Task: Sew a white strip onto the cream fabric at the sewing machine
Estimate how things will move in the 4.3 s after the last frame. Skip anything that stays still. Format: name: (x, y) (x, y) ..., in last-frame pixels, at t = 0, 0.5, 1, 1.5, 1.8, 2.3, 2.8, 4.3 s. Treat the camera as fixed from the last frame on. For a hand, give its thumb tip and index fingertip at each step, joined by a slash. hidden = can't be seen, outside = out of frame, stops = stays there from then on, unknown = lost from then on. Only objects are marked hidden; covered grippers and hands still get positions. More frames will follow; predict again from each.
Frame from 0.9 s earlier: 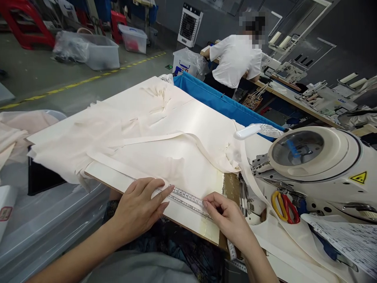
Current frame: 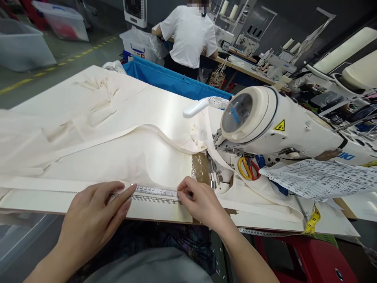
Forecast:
white and yellow measuring tape: (174, 194) (166, 191) (206, 199) (213, 200) (228, 204) (236, 205) (243, 206) (338, 235)
long cream fabric with sewn white edging: (141, 173) (141, 173) (141, 173) (141, 173) (141, 173) (141, 173) (141, 173) (176, 182)
left hand: (124, 198)/(135, 186) (183, 221)/(192, 193) (186, 215)/(191, 196) (190, 217)/(194, 197) (219, 233)/(221, 207) (221, 225)/(223, 205) (220, 224)/(226, 205) (114, 198)/(118, 191)
right hand: (182, 193)/(180, 195) (182, 193)/(180, 192) (212, 199)/(211, 203) (215, 200)/(215, 203) (214, 201)/(213, 202) (238, 206)/(236, 206) (243, 208)/(241, 207) (283, 229)/(270, 218)

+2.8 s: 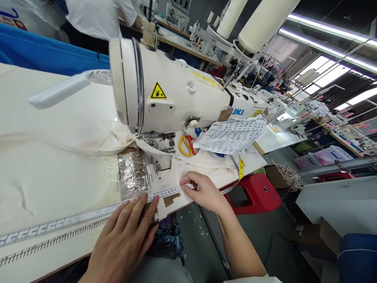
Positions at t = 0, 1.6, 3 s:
white and yellow measuring tape: (174, 190) (246, 176) hidden
long cream fabric with sewn white edging: (35, 197) (106, 194) (153, 215)
left hand: (155, 220)/(158, 197) outside unknown
right hand: (184, 187)/(181, 187) (216, 189)/(207, 185) (178, 162)/(175, 151)

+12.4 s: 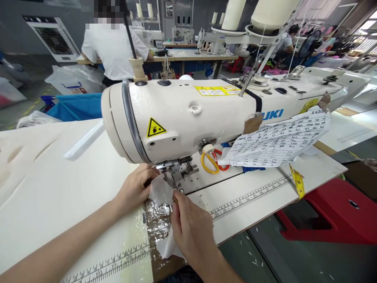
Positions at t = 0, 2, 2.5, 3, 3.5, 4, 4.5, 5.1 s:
small cream fabric piece: (164, 204) (180, 259) (176, 254) (171, 245) (168, 237) (167, 232) (163, 227) (164, 223)
wooden-handled awl: (176, 197) hidden (200, 242) (192, 230) (186, 218) (181, 211) (176, 213) (183, 222)
left hand: (160, 177)/(158, 182) (155, 196)/(167, 182) (155, 190)/(166, 182) (154, 191)/(166, 184) (154, 191)/(164, 180) (154, 192)/(164, 180) (158, 189)/(164, 180) (158, 175)/(161, 177)

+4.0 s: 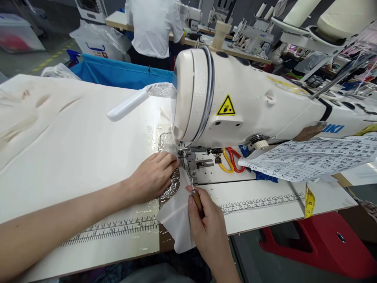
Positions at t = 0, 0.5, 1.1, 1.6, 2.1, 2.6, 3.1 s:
small cream fabric piece: (179, 212) (175, 207) (176, 203) (173, 184) (173, 185) (172, 186) (181, 219)
wooden-handled awl: (196, 197) (192, 197) (200, 208) (191, 183) (189, 179) (188, 176) (204, 241)
left hand: (171, 172)/(181, 164) (174, 171)/(180, 165) (176, 158)/(177, 161) (178, 155)/(176, 160) (177, 157)/(176, 158) (174, 155)/(178, 159) (175, 174)/(182, 166)
right hand: (194, 197)/(185, 190) (188, 200)/(183, 191) (190, 211)/(188, 197) (195, 186)/(189, 175) (194, 184)/(187, 174) (192, 182)/(188, 173) (205, 246)/(195, 234)

